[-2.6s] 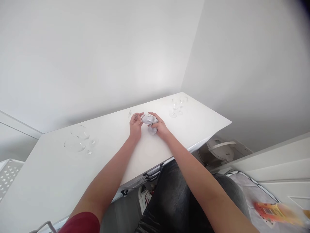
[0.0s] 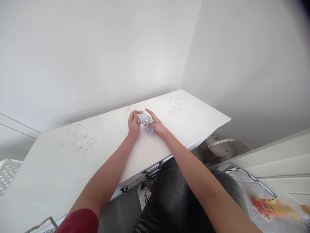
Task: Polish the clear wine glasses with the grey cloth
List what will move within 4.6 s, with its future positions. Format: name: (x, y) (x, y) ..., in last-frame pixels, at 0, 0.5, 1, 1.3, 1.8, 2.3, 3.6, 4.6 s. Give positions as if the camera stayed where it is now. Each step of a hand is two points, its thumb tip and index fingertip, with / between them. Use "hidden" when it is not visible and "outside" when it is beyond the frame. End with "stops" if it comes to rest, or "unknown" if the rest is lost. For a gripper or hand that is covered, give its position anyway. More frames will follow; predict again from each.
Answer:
grey cloth: (146, 120) (143, 120) (147, 121) (161, 117) (159, 112) (154, 114) (155, 113) (156, 116)
clear wine glass: (140, 116) (138, 117) (141, 117) (158, 113) (149, 113) (149, 116) (153, 120) (154, 120)
left hand: (136, 112)/(139, 114) (134, 112)/(137, 117) (137, 112)/(138, 116) (148, 115)/(151, 118) (150, 120)/(150, 117) (152, 119)/(153, 122) (157, 126)/(152, 134) (156, 127)/(151, 132)
right hand: (150, 128)/(146, 110) (149, 128)/(143, 112) (147, 120)/(147, 109) (165, 111)/(165, 110) (169, 110)/(167, 108) (168, 109)/(158, 107) (158, 116)/(155, 117) (154, 115)/(149, 117)

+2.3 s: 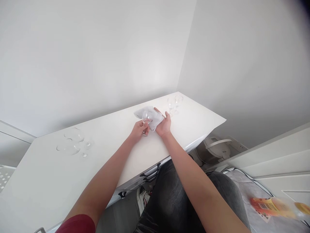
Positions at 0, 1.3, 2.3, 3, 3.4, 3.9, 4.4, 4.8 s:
grey cloth: (151, 116) (152, 116) (153, 118) (145, 118) (154, 117) (154, 119) (147, 117) (153, 117)
clear wine glass: (147, 118) (150, 123) (151, 123) (146, 123) (150, 123) (150, 123) (147, 123) (151, 122)
left hand: (149, 121)/(151, 125) (154, 128)/(150, 136) (153, 129)/(148, 135) (150, 126)/(148, 131) (152, 127)/(148, 133) (154, 129)/(150, 134) (150, 128)/(148, 131) (152, 131)/(150, 134)
right hand: (164, 111)/(155, 109) (155, 118)/(152, 119) (151, 118)/(146, 119) (148, 117)/(146, 121) (153, 115)/(153, 114) (151, 116)/(152, 116) (144, 120)/(148, 117) (150, 118)/(152, 113)

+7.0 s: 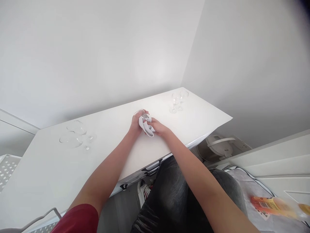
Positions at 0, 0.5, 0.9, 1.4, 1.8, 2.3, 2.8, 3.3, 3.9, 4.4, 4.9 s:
grey cloth: (144, 124) (144, 125) (144, 127) (144, 125) (144, 130) (144, 129) (142, 131) (155, 116) (150, 116) (156, 116) (158, 115)
left hand: (141, 112)/(145, 113) (142, 111)/(143, 115) (140, 111)/(144, 113) (138, 110)/(142, 113) (136, 109)/(141, 112) (134, 109)/(141, 111) (132, 110)/(140, 111) (141, 113)/(142, 110) (140, 114)/(135, 109) (143, 116)/(137, 109) (146, 118)/(139, 110)

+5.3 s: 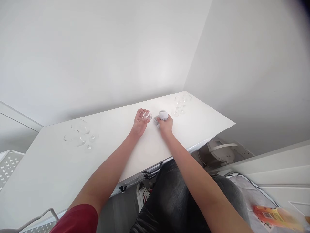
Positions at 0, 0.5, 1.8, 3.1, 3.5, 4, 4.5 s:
grey cloth: (162, 116) (153, 121) (190, 119) (192, 114) (192, 117) (147, 136) (78, 145)
clear wine glass: (147, 116) (144, 116) (190, 111) (193, 107) stops
left hand: (150, 120)/(144, 113) (145, 115)/(142, 110) (140, 112)/(144, 112) (143, 112)/(145, 115) (145, 113)/(140, 123) (140, 112)/(137, 122) (140, 112)/(138, 122)
right hand: (158, 118)/(161, 115) (153, 124)/(151, 122) (185, 122)/(189, 125) (188, 117)/(191, 118) (189, 120)/(192, 121) (145, 134)/(143, 132) (88, 147)/(78, 147)

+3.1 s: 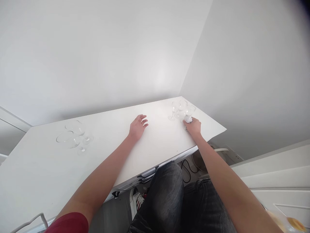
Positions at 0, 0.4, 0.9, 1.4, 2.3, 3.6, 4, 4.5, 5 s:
grey cloth: (188, 119) (188, 121) (144, 139) (71, 147) (157, 118) (150, 118) (150, 117) (150, 121) (148, 120)
clear wine glass: (70, 141) (70, 141) (70, 141) (73, 139) (139, 116) (140, 117) (143, 116) stops
left hand: (140, 115)/(143, 118) (143, 116)/(137, 126) (138, 115)/(135, 125) (138, 115)/(135, 125) (132, 112)/(140, 113) (138, 113)/(142, 113) (143, 115)/(144, 112) (144, 116)/(145, 112) (142, 115)/(142, 111)
right hand: (184, 122)/(187, 123) (184, 124)/(188, 125) (142, 138)/(140, 136) (82, 150)/(71, 149) (161, 110)/(153, 110) (158, 112)/(156, 110) (147, 124)/(150, 109) (155, 113)/(154, 115) (153, 117)/(151, 108)

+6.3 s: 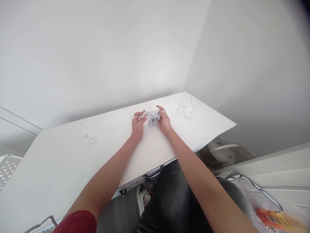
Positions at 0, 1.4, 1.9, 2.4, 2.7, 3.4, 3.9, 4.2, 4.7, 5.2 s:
grey cloth: (153, 118) (157, 118) (152, 119) (163, 114) (162, 115) (158, 110) (152, 108) (153, 111) (161, 112) (151, 114)
clear wine glass: (147, 116) (151, 118) (148, 117) (159, 118) (159, 118) (147, 114) (138, 113) (138, 114) (141, 114) (148, 117)
left hand: (147, 116)/(143, 115) (150, 118)/(146, 117) (148, 116)/(144, 116) (148, 115)/(152, 120) (160, 126)/(157, 122) (152, 117)/(154, 117) (142, 113)/(147, 114) (144, 114)/(145, 116) (147, 114)/(148, 117) (154, 119)/(154, 124)
right hand: (159, 111)/(156, 106) (161, 112)/(160, 110) (155, 115)/(152, 110) (161, 112)/(164, 111) (159, 112)/(162, 112) (161, 111)/(167, 115) (162, 111)/(163, 115) (163, 110)/(166, 109) (168, 107)/(166, 107) (167, 106)/(158, 114)

